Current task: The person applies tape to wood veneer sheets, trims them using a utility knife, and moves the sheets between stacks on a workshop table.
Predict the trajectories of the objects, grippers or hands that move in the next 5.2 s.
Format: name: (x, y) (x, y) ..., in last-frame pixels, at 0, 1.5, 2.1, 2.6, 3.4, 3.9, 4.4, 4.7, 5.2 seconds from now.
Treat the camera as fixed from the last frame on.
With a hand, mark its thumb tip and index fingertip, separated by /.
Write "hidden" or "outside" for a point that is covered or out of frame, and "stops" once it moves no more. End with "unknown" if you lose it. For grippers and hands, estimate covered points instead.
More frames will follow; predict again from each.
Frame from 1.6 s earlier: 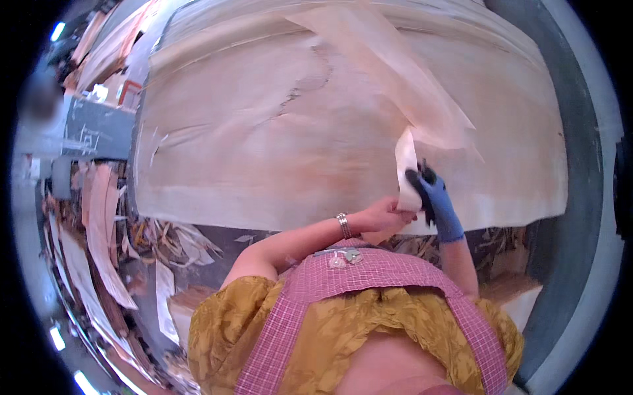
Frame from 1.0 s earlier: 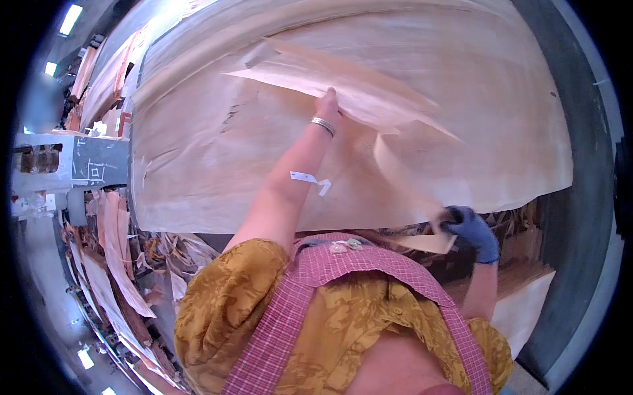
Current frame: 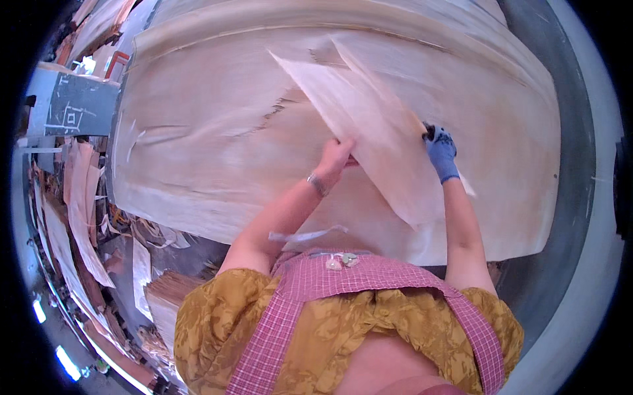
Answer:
utility knife: (428, 130) (304, 67) (270, 78) (222, 149) (276, 141) (337, 102) (401, 36) (245, 97) (222, 104)
pointed veneer patch piece: (374, 133) (274, 99) (260, 108) (248, 120) (261, 106) (279, 97) (274, 102) (258, 110) (256, 114)
white perforated tape strip: (308, 235) (304, 233) (285, 241) (270, 247) (298, 223) (290, 221) (288, 224) (296, 218) (288, 226)
left hand: (353, 134)/(355, 140) (284, 124)/(274, 123) (233, 146)/(207, 143) (221, 157)/(205, 152) (247, 122)/(231, 114) (261, 125)/(236, 115) (262, 127)/(237, 117) (262, 122)/(234, 115) (243, 131)/(215, 135)
right hand: (424, 135)/(432, 126) (309, 67)/(301, 56) (274, 82)/(274, 76) (235, 150)/(233, 143) (285, 142)/(285, 137) (347, 95)/(343, 97) (402, 38)/(400, 35) (257, 92)/(254, 91) (225, 133)/(217, 134)

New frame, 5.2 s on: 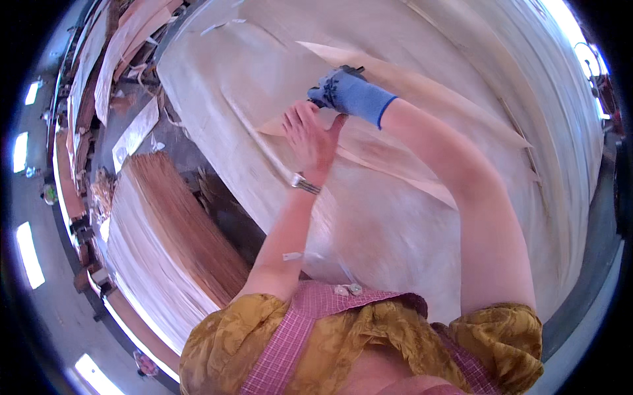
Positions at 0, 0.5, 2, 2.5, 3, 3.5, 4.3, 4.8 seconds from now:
utility knife: (354, 71) (392, 69) (524, 169) (494, 203) (474, 143) (473, 136) (480, 133) (369, 159)
pointed veneer patch piece: (391, 133) (413, 143) (437, 140) (439, 150) (431, 135) (403, 126) (423, 135) (428, 137)
white perforated tape strip: (316, 256) (325, 248) (316, 228) (321, 234) (330, 244) (237, 281) (335, 189) (333, 190)
thin veneer trimmings: hidden hidden hidden (426, 143) (413, 156) (325, 219) hidden hidden
left hand: (353, 124)/(321, 98) (377, 117)/(356, 62) (366, 119)/(367, 76) (372, 117)/(366, 57) (402, 142)/(412, 132) (265, 207)/(270, 206) (403, 118)/(414, 106) (409, 106)/(409, 103)
right hand: (330, 102)/(321, 95) (368, 90)/(369, 90) (525, 175)/(529, 170) (493, 215)/(497, 207) (470, 151)/(475, 151) (471, 144)/(476, 142) (479, 141)/(482, 141) (349, 172)/(337, 162)

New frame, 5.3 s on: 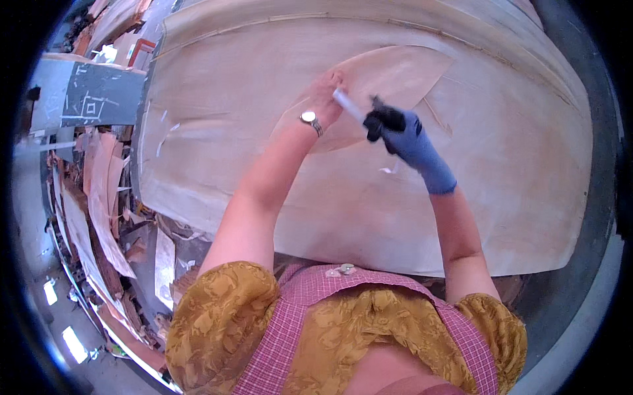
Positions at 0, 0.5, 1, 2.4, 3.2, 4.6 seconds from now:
utility knife: (379, 105) (386, 59) (466, 64) (432, 129) (306, 104) (272, 129)
white perforated tape strip: (356, 111) (375, 107) (455, 92) (420, 125) hidden hidden
left hand: (342, 91)/(339, 84) (352, 73)/(366, 57) (372, 61)/(389, 49) (415, 133)/(422, 113) (292, 133)/(291, 116) (278, 163)/(255, 145)
right hand: (371, 123)/(367, 122) (373, 66)/(373, 73) (451, 68)/(450, 72) (424, 137)/(423, 139) (298, 118)/(301, 120) (276, 137)/(284, 125)

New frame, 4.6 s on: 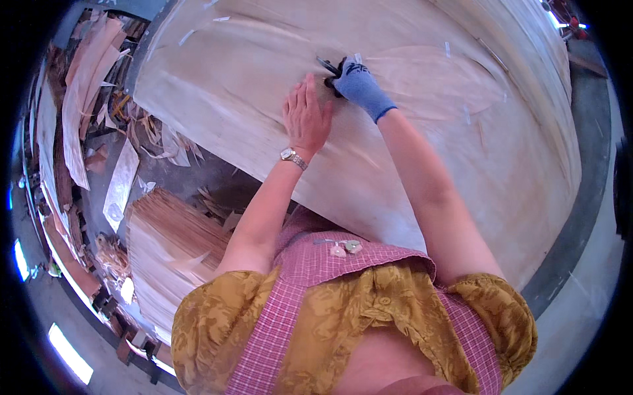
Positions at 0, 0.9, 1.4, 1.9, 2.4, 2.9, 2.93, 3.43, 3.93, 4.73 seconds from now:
utility knife: (330, 67) (429, 271) (473, 278) (488, 283) (497, 288) (499, 312) (500, 312) (517, 324) (543, 313) (568, 251)
wide forked veneer piece: hidden hidden hidden hidden (502, 281) (497, 294) (497, 294) (512, 305) (529, 310) (536, 241)
left hand: (330, 103)/(318, 74) (441, 204)/(459, 196) (474, 199)/(479, 182) (490, 287)/(503, 281) (506, 277)/(507, 275) (468, 276)/(463, 273) (466, 276)/(460, 273) (493, 300)/(490, 292) (532, 307)/(538, 293) (518, 277)/(522, 261)
right hand: (333, 77)/(343, 69) (429, 271)/(431, 268) (473, 273)/(471, 273) (489, 280)/(489, 277) (498, 288)/(496, 286) (498, 308)/(498, 308) (499, 309)/(498, 309) (518, 319)/(517, 319) (544, 309)/(543, 308) (574, 249)/(573, 246)

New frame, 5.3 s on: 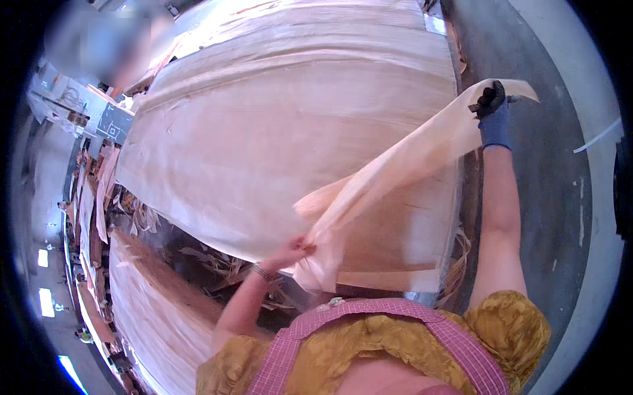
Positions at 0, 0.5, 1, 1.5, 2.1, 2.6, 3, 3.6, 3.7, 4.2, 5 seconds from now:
utility knife: (487, 105) (482, 104) (436, 209) (391, 241) (475, 178) (471, 176) (471, 177) (472, 180) (472, 179) (400, 147) (469, 185)
wide forked veneer piece: (396, 168) (330, 90) (338, 153) (354, 183) (364, 188) (359, 188) (363, 185) (370, 187) (370, 187) (338, 170) (338, 170)
left hand: (307, 246)/(312, 241) (237, 141)/(243, 130) (223, 142)/(229, 136) (316, 173)/(319, 145) (305, 224)/(328, 193) (295, 210)/(308, 202) (315, 215)/(325, 195) (390, 161)/(383, 136) (389, 159)/(382, 135) (382, 151)/(385, 132) (404, 151)/(387, 131)
right hand: (495, 83)/(488, 88) (515, 85)/(508, 90) (427, 198)/(426, 202) (376, 237)/(376, 242) (467, 175)/(477, 178) (456, 171)/(469, 176) (456, 172)/(469, 177) (458, 174)/(469, 179) (458, 175)/(471, 179) (406, 157)/(408, 154) (480, 189)/(476, 182)

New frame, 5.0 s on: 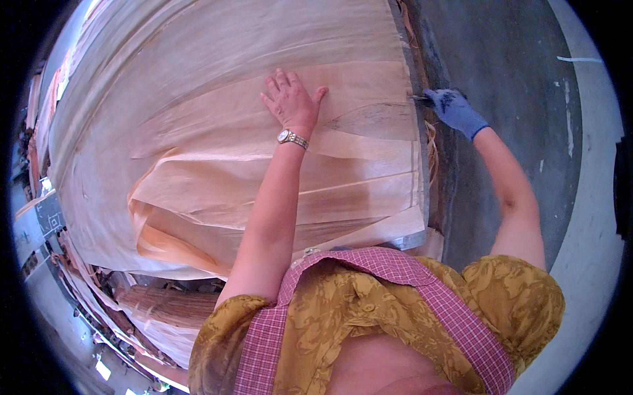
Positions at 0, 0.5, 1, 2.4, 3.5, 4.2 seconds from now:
utility knife: (421, 98) (314, 83) (414, 68) (357, 67) (378, 56) (600, 106)
wide forked veneer piece: (252, 178) (252, 178) (252, 178) (203, 292) (351, 324) hidden
left hand: (322, 88)/(289, 72) (323, 88)/(285, 65) (324, 90)/(285, 66) (219, 362)/(218, 362) (328, 266)/(318, 268) unknown
right hand: (437, 101)/(429, 92) (324, 79)/(323, 74) (424, 69)/(416, 61) (364, 70)/(367, 64) (377, 55)/(368, 61) unknown

